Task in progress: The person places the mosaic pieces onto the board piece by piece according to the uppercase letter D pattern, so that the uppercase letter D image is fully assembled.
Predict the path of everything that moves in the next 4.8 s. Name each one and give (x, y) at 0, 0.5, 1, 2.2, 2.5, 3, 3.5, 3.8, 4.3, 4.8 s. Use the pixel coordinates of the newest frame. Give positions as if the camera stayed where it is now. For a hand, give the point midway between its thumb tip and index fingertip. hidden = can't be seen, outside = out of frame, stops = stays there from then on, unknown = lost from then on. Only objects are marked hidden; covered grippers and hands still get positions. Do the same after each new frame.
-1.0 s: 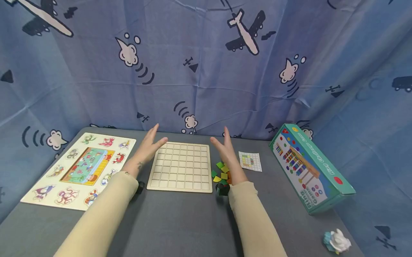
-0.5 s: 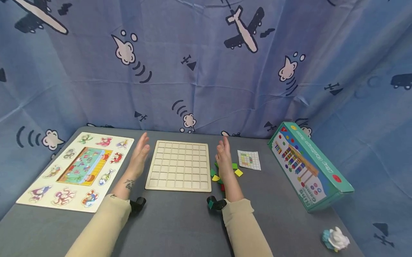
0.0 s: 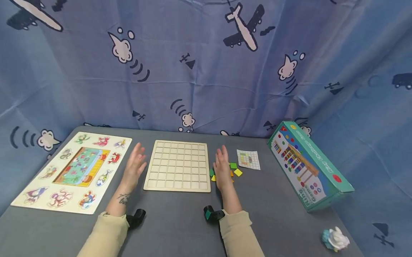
light green square tile: (233, 166) (233, 166) (233, 166) (233, 166) (233, 166) (233, 166) (232, 165) (232, 166) (209, 145) (182, 141)
left hand: (149, 148) (146, 148) (156, 161) (160, 183) stops
right hand: (227, 149) (228, 152) (220, 157) (221, 191) (231, 173) (242, 164) (239, 166) (238, 166) (214, 146) (189, 142)

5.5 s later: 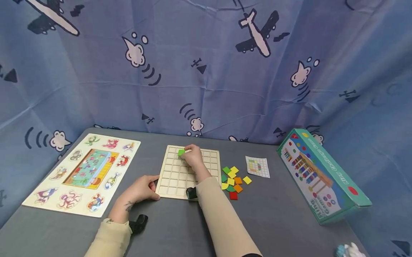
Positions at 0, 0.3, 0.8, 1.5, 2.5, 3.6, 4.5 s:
light green square tile: (226, 170) (226, 170) (226, 170) hidden (226, 170) (215, 152) (187, 156)
right hand: (190, 152) (189, 154) (188, 154) (209, 144) (234, 167) (220, 154) (195, 156)

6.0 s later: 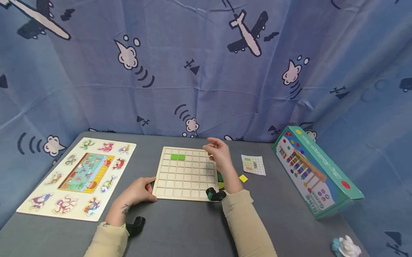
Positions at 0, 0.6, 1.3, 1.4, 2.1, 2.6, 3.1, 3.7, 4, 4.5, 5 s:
yellow square tile: (243, 178) (243, 178) (243, 177) (242, 177) (231, 156) (203, 145) (190, 151) (189, 156) stops
right hand: (213, 143) (248, 161) (250, 179) (250, 179) (238, 158) (209, 147) (198, 151) (197, 156) (196, 157) (197, 156) (201, 146)

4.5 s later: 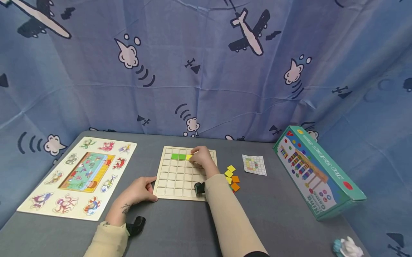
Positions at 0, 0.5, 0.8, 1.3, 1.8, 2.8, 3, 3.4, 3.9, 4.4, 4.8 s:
right hand: (197, 156) (201, 146) (211, 146) (230, 152) (235, 162) (241, 171) (241, 173) (243, 177) (244, 181) (241, 184) (234, 188)

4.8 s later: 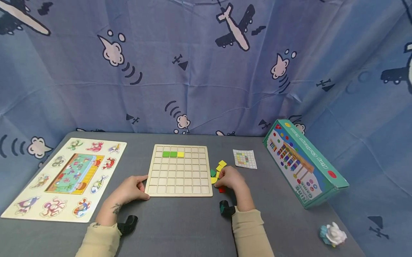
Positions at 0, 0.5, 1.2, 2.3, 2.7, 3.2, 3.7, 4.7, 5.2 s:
dark green quarter-circle tile: hidden hidden (224, 156) (189, 153) (187, 158) stops
right hand: (225, 183) (226, 184) (228, 157) (197, 154) (195, 158) stops

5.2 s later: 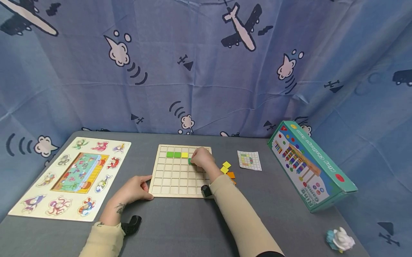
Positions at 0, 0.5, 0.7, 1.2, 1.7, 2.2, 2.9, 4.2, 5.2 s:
red square tile: hidden hidden hidden (227, 192) (227, 192) (227, 192) (227, 191) (209, 161) (193, 166)
right hand: (199, 161) (200, 162) (200, 161) (212, 152) (226, 163) (233, 181) (235, 192) (216, 162) (201, 165)

